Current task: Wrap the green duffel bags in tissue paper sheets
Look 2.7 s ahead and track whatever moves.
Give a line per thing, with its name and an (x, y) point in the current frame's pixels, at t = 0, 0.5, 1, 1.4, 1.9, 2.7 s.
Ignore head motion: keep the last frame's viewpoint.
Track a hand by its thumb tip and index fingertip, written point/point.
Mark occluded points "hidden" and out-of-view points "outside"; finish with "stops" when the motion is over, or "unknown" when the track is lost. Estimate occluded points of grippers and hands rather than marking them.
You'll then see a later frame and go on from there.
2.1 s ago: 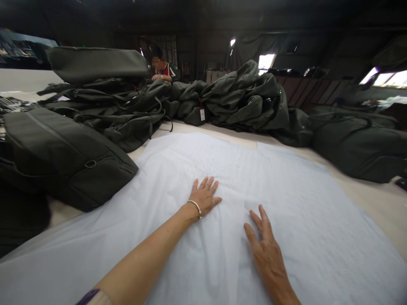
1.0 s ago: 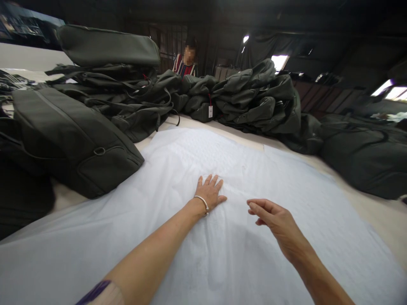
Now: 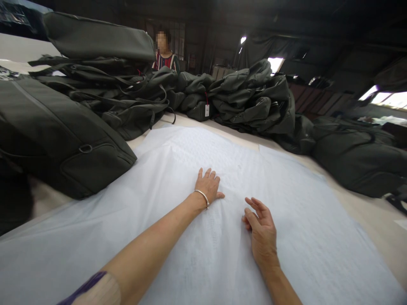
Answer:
left hand: (225, 194)/(219, 179) (226, 194)/(220, 179) (241, 225)/(235, 216) (241, 226)/(236, 212) (242, 227)/(239, 208) (242, 225)/(239, 206)
right hand: (247, 208)/(253, 200) (242, 206)/(248, 198) (242, 206)/(248, 197) (258, 199)/(258, 195) (244, 204)/(247, 208) (240, 197)/(248, 206)

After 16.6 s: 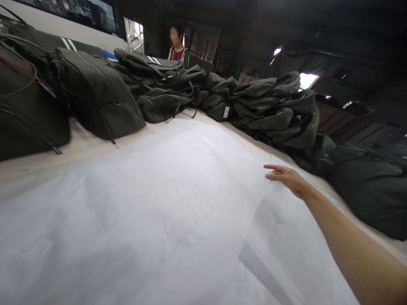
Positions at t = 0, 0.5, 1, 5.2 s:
white tissue paper sheet: (162, 216) (158, 217) (165, 252) (165, 252)
right hand: (265, 174)/(264, 167) (259, 180)/(263, 172) (215, 258)/(224, 227) unknown

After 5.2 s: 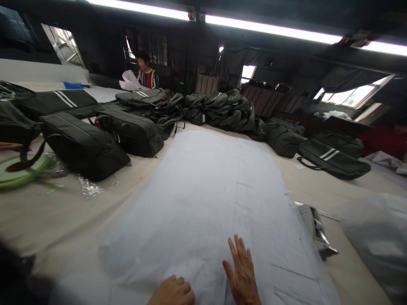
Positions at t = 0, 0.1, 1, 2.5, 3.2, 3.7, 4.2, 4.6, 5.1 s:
right hand: (225, 261)/(230, 241) (220, 260)/(225, 239) (216, 262)/(221, 241) (245, 177)/(243, 173) (327, 234)/(324, 240) (333, 247)/(330, 250) (321, 240)/(323, 250) (237, 180)/(239, 184) (233, 179)/(238, 178)

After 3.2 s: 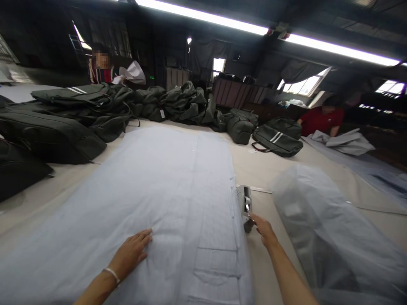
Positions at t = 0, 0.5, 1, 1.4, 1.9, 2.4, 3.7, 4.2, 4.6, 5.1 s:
left hand: (140, 253)/(152, 240) (145, 250)/(151, 238) (138, 257)/(153, 240) (141, 262)/(154, 243) unknown
right hand: (250, 210)/(249, 215) (253, 220)/(253, 222) (233, 218)/(236, 226) (177, 175)/(180, 179) (180, 174)/(186, 172) (171, 196)/(173, 184) (251, 215)/(251, 217) (252, 224)/(254, 231) unknown

